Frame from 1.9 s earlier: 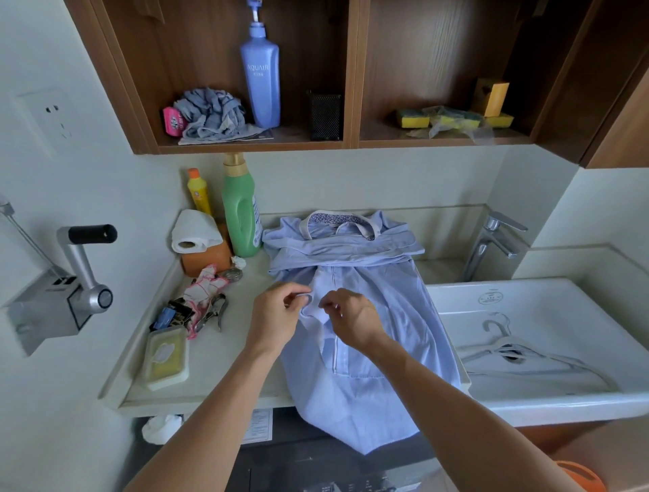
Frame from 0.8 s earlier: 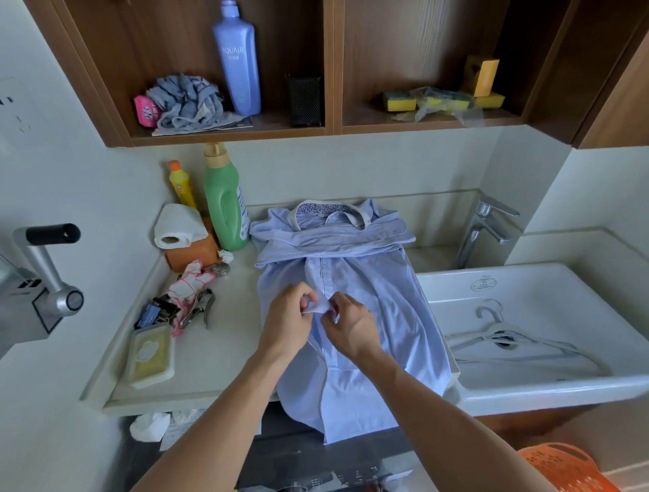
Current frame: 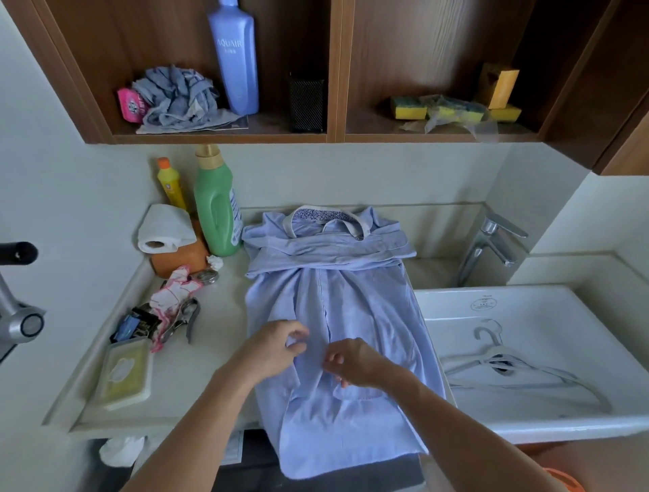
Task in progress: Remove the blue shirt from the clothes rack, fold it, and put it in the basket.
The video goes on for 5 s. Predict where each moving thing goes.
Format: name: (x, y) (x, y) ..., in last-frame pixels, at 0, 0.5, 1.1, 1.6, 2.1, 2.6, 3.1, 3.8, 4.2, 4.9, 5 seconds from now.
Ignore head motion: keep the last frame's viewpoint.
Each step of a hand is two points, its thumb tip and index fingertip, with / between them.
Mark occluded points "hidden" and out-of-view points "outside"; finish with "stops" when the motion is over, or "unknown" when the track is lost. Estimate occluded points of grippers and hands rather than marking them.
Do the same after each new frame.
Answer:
light blue collared shirt: (340, 325) (336, 290) (332, 277) (333, 276) (336, 280) (333, 288) (331, 295) (333, 298) (341, 294) stops
left hand: (303, 348)/(305, 336) (312, 323)/(310, 308) (286, 231)/(280, 220) (279, 219)/(282, 208) (285, 229)/(292, 228) (317, 257)/(317, 243) (310, 260)/(293, 249) (268, 245)/(256, 235) (259, 272)/(259, 266) (262, 249)/(261, 258) (247, 249)/(248, 257)
right hand: (326, 363)/(331, 368) (320, 317)/(315, 309) (360, 224)/(367, 214) (368, 222)/(359, 211) (380, 222)/(377, 224) (346, 244)/(347, 235) (350, 244)/(357, 238) (373, 231)/(376, 221) (394, 261)/(381, 247) (364, 239)/(371, 241) (378, 236)/(384, 240)

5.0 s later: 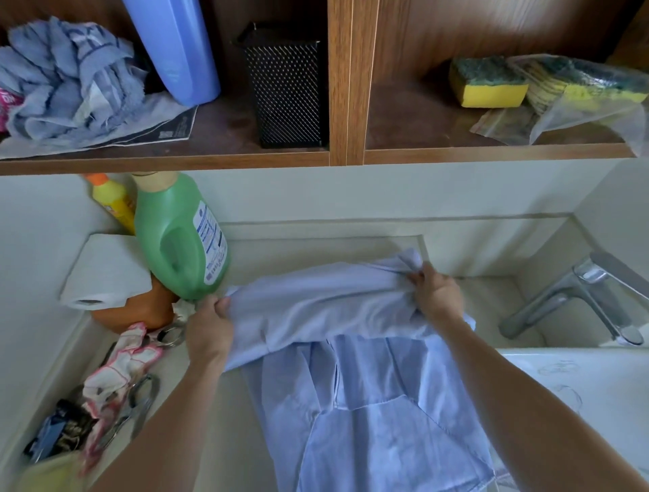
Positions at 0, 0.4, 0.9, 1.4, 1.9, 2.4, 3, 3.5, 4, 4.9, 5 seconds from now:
light blue collared shirt: (355, 365) (353, 370) (354, 364) (352, 366) (354, 373) (358, 385) (347, 364) (340, 338) (339, 348) (349, 372) (351, 384)
left hand: (223, 298)/(226, 308) (240, 298)/(228, 306) (227, 305)/(215, 300) (286, 322)/(266, 294) (329, 440)/(327, 367) (290, 385)/(259, 400) (262, 283)/(247, 279) (248, 361)/(235, 363) (299, 330)/(285, 303) (336, 371)/(308, 323) (339, 377)/(303, 334)
right hand: (412, 275)/(419, 279) (413, 272)/(425, 282) (432, 261)/(436, 253) (381, 290)/(394, 269) (359, 296)/(365, 271) (377, 284)/(381, 281) (393, 269)/(403, 258) (436, 341)/(426, 328) (367, 318)/(371, 300) (388, 336)/(402, 304) (403, 339)/(422, 311)

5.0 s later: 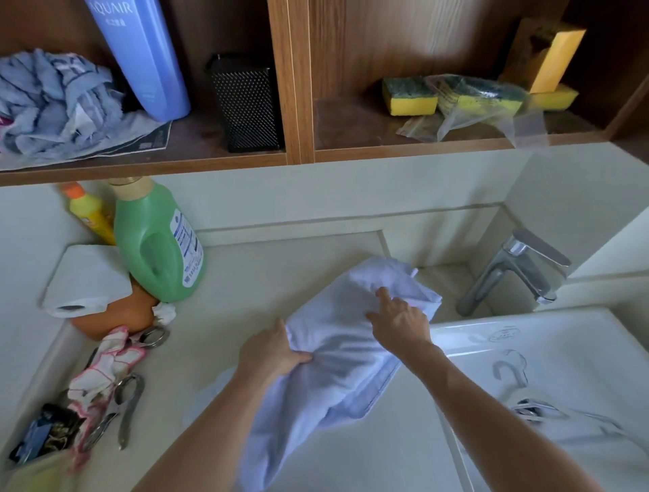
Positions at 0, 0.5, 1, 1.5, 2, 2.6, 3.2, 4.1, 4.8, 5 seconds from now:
light blue collared shirt: (324, 360) (325, 370) (358, 371) (394, 349) (486, 428) outside outside outside outside outside
left hand: (314, 355)/(279, 323) (316, 337)/(294, 316) (346, 353)/(347, 301) (411, 317)/(430, 282) (478, 449)/(459, 347) outside outside outside outside outside
right hand: (366, 315)/(382, 290) (345, 362)/(367, 321) (394, 325)/(405, 288) (420, 324)/(414, 290) (549, 395)/(565, 372) outside outside outside outside outside

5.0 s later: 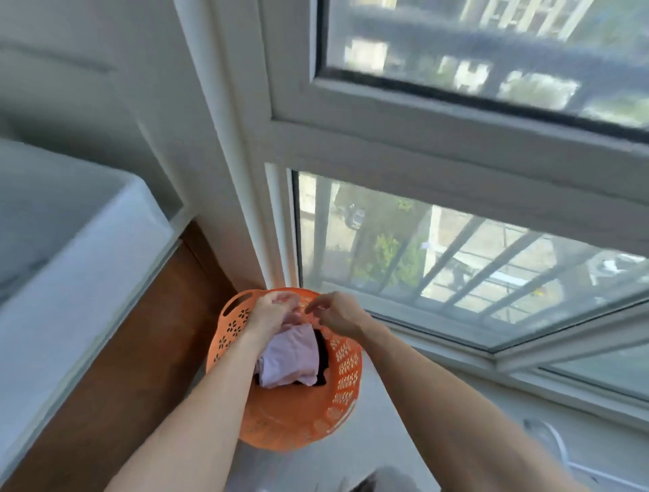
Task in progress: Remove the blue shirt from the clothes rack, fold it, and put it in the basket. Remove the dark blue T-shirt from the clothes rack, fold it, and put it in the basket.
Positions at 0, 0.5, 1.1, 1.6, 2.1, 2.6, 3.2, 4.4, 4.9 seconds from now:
left hand: (298, 299)/(297, 298) (442, 253)/(456, 250) unknown
right hand: (319, 314)/(307, 316) (561, 299)/(507, 298) unknown

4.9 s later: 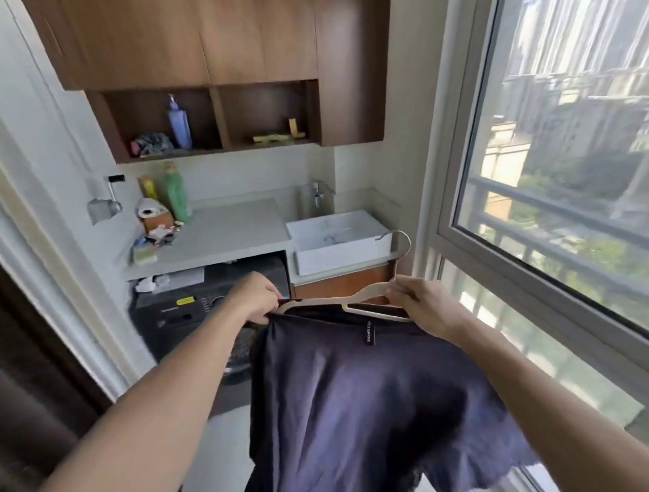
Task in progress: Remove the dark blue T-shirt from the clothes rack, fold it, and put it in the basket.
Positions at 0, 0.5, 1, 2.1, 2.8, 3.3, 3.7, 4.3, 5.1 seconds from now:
dark blue T-shirt: (365, 401) (320, 285) (294, 251) (283, 254) (251, 246) (230, 229) (245, 245) (245, 239) (245, 260)
white hanger with metal hook: (377, 294) (333, 216) (317, 136) (322, 246) stops
left hand: (272, 309)/(288, 305) (242, 227)/(250, 221) (269, 194)/(268, 197) (277, 183)/(280, 181) (207, 179)/(208, 182) (199, 164)/(201, 162) (211, 191)/(205, 190) (222, 190)/(216, 183) (230, 218)/(224, 220)
right hand: (389, 291)/(395, 305) (332, 201)/(335, 212) (318, 132)/(311, 135) (311, 198)/(316, 197) (279, 182)/(272, 189) (261, 155)/(260, 158) (261, 179)/(262, 181) (249, 181)/(253, 177) (272, 207)/(277, 202)

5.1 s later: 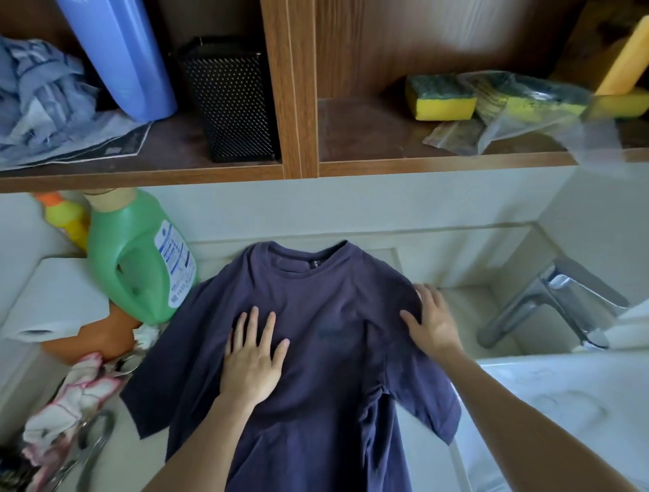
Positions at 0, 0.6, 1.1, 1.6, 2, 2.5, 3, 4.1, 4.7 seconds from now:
dark blue T-shirt: (304, 370) (319, 376) (330, 385) (319, 386) (320, 392) (324, 450) (316, 458) (305, 445) (285, 406)
left hand: (282, 343)/(267, 324) (380, 383)/(365, 333) (312, 302)/(321, 307) (286, 323)/(285, 325) (295, 346)/(255, 323) (323, 415)/(299, 373) outside (183, 413)/(172, 399) (144, 354)/(149, 333)
right hand: (401, 313)/(415, 288) (457, 288)/(474, 293) (363, 271)/(351, 259) (380, 330)/(397, 307) (374, 343)/(389, 327) (389, 371)/(395, 347) outside (295, 398)/(286, 374) (309, 309)/(303, 309)

